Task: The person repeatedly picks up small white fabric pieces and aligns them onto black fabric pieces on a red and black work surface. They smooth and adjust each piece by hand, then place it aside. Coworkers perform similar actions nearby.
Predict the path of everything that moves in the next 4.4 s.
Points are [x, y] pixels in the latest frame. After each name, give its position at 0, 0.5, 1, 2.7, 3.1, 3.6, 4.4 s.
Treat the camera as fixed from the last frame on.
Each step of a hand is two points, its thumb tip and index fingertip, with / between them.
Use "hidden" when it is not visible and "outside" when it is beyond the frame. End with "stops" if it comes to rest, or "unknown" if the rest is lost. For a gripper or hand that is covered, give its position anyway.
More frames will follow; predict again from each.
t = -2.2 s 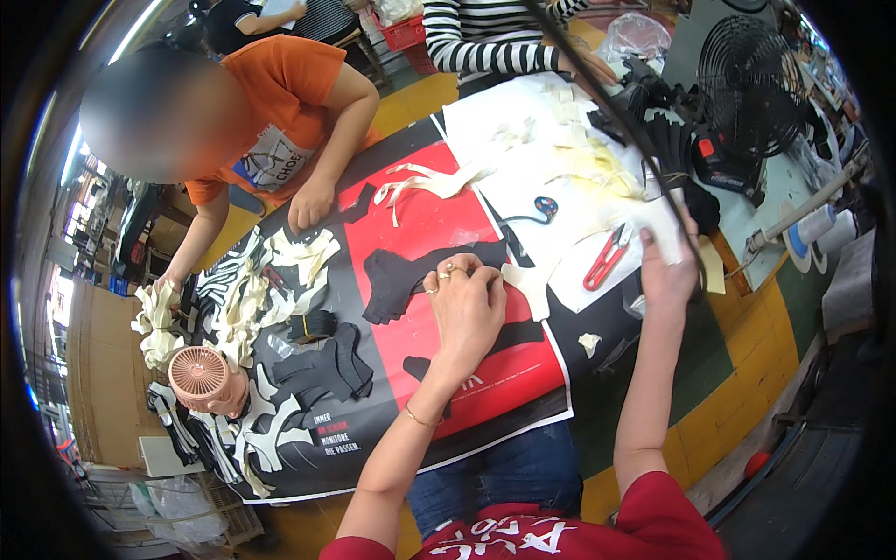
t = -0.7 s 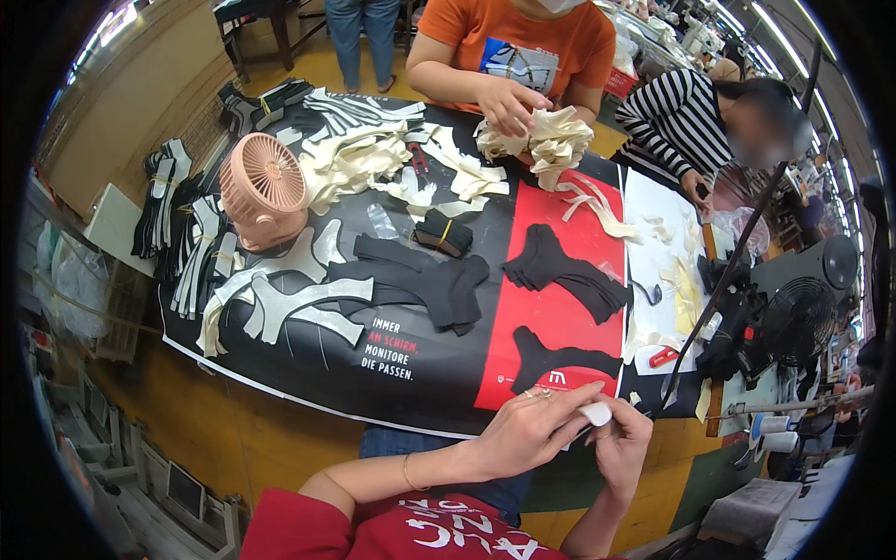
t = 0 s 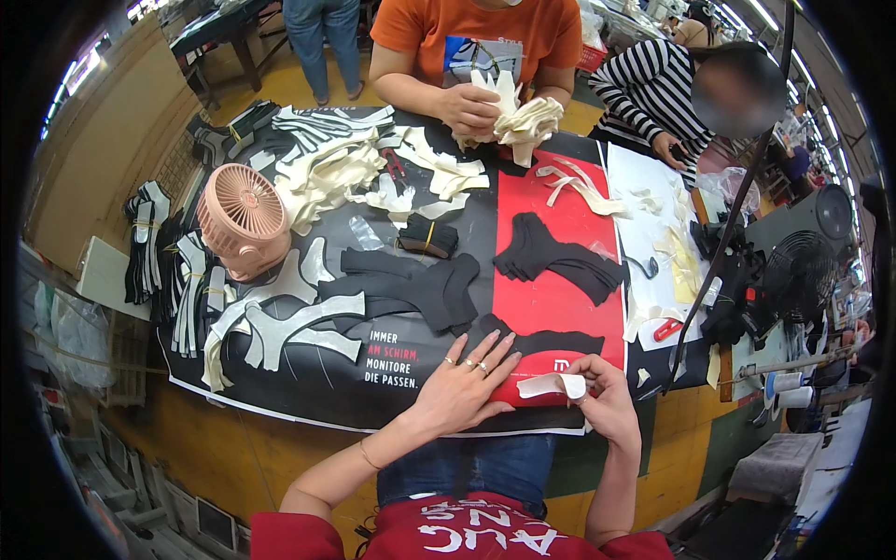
white Y-shaped fabric piece: [554, 384] [555, 382] [543, 385] [519, 349] [519, 350] [517, 348] [514, 336]
left hand: [510, 407]/[514, 355] [529, 457]/[545, 427] outside [483, 402]/[491, 378] [483, 403]/[490, 380] [500, 415]/[500, 371] [498, 416]/[498, 370]
right hand: [562, 382]/[565, 375] [557, 382]/[557, 378] [548, 385]/[547, 382] [529, 344]/[523, 337] [529, 345]/[522, 339] [527, 345]/[520, 338] [510, 344]/[517, 308]

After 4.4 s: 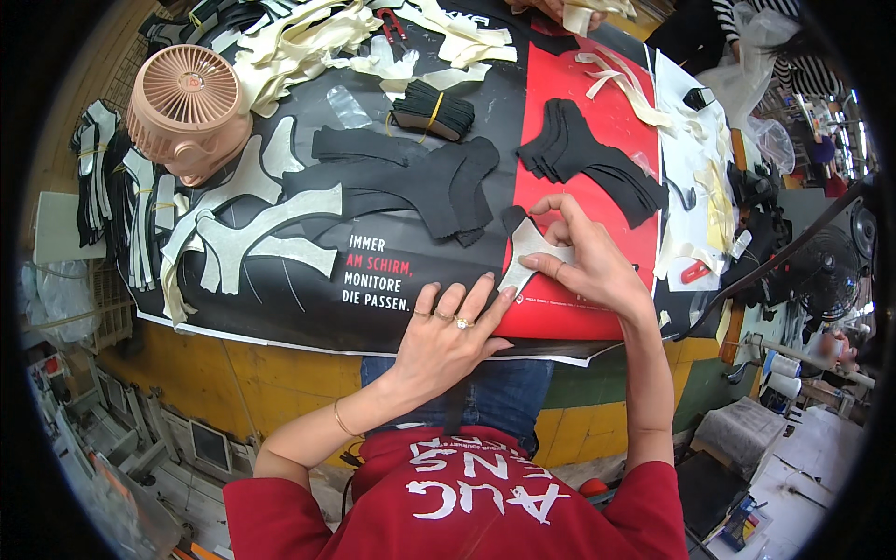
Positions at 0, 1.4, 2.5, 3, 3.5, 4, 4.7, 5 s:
white Y-shaped fabric piece: [532, 249] [516, 281] [540, 269] [531, 251] [528, 251] [537, 254] [534, 248] [538, 245]
left hand: [502, 343]/[508, 289] [501, 338]/[507, 291] [511, 293]/[514, 207] [516, 296]/[513, 204] [515, 294]/[511, 205] [515, 298]/[523, 239] [499, 290]/[506, 239] [523, 302]/[530, 237]
right hand: [527, 259]/[539, 215] [532, 286]/[541, 276] [551, 276]/[554, 263] [535, 255]/[545, 242] [532, 255]/[542, 240] [534, 253]/[543, 238] [550, 250]/[569, 242] [551, 246]/[564, 235]

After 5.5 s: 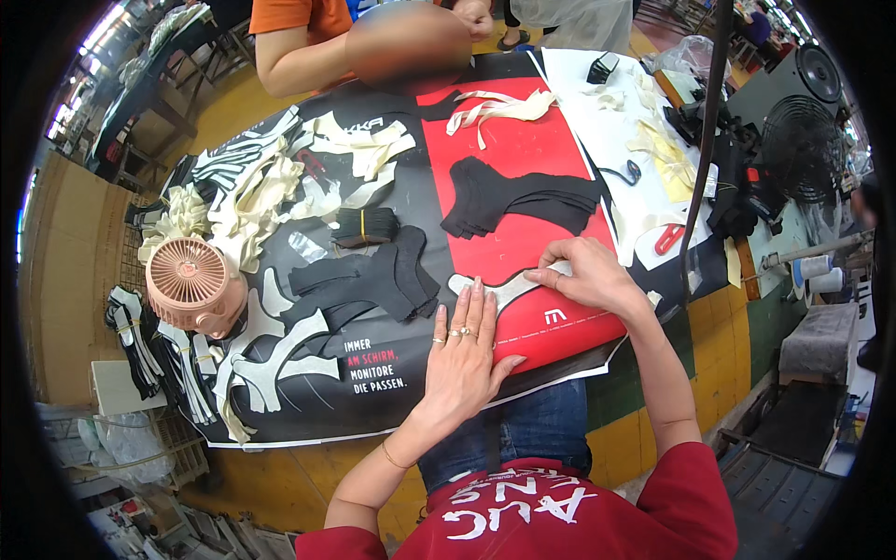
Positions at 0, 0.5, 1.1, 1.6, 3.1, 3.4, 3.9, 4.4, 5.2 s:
white Y-shaped fabric piece: [505, 291] [506, 290] [509, 304] [509, 308] [488, 316] [519, 309] [463, 340] [271, 339] [279, 357]
black Y-shaped fabric piece: [510, 300] [510, 300] [510, 300] [510, 300] [493, 324] [526, 313] [468, 343] [278, 340] [284, 362]
left hand: [520, 357]/[486, 295] [524, 357]/[487, 295] [539, 371]/[508, 304] [548, 378]/[519, 306] [575, 361]/[557, 290] [571, 350]/[547, 288] [440, 357]/[445, 333] [272, 354]/[265, 339] [487, 337]/[475, 304]
right hand: [529, 277]/[546, 271] [528, 277]/[545, 271] [559, 292]/[576, 293] [563, 302]/[576, 301] [588, 313]/[573, 290] [604, 322]/[592, 298] [573, 345]/[567, 323] [558, 334]/[554, 314] [535, 202]/[543, 184]

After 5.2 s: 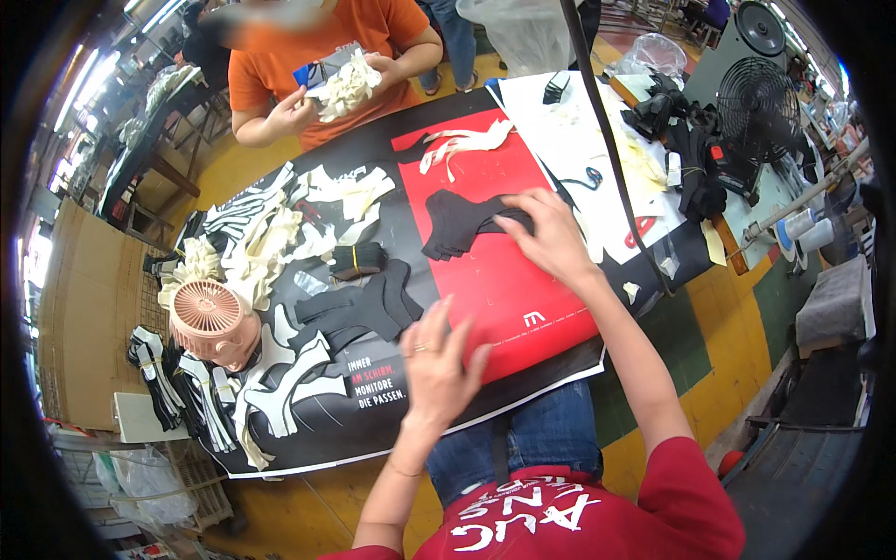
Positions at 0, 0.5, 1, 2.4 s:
black Y-shaped fabric piece: [473, 216] [474, 210] [491, 308] [511, 310]
white Y-shaped fabric piece: [599, 231] [599, 231] [599, 231] [531, 373]
left hand: [476, 348]/[461, 318] [506, 340]/[488, 311] [497, 362]/[476, 334] [498, 382]/[499, 374]
right hand: [504, 221]/[510, 203] [465, 216]/[466, 207] [476, 297]/[480, 279] [527, 348]/[536, 338]

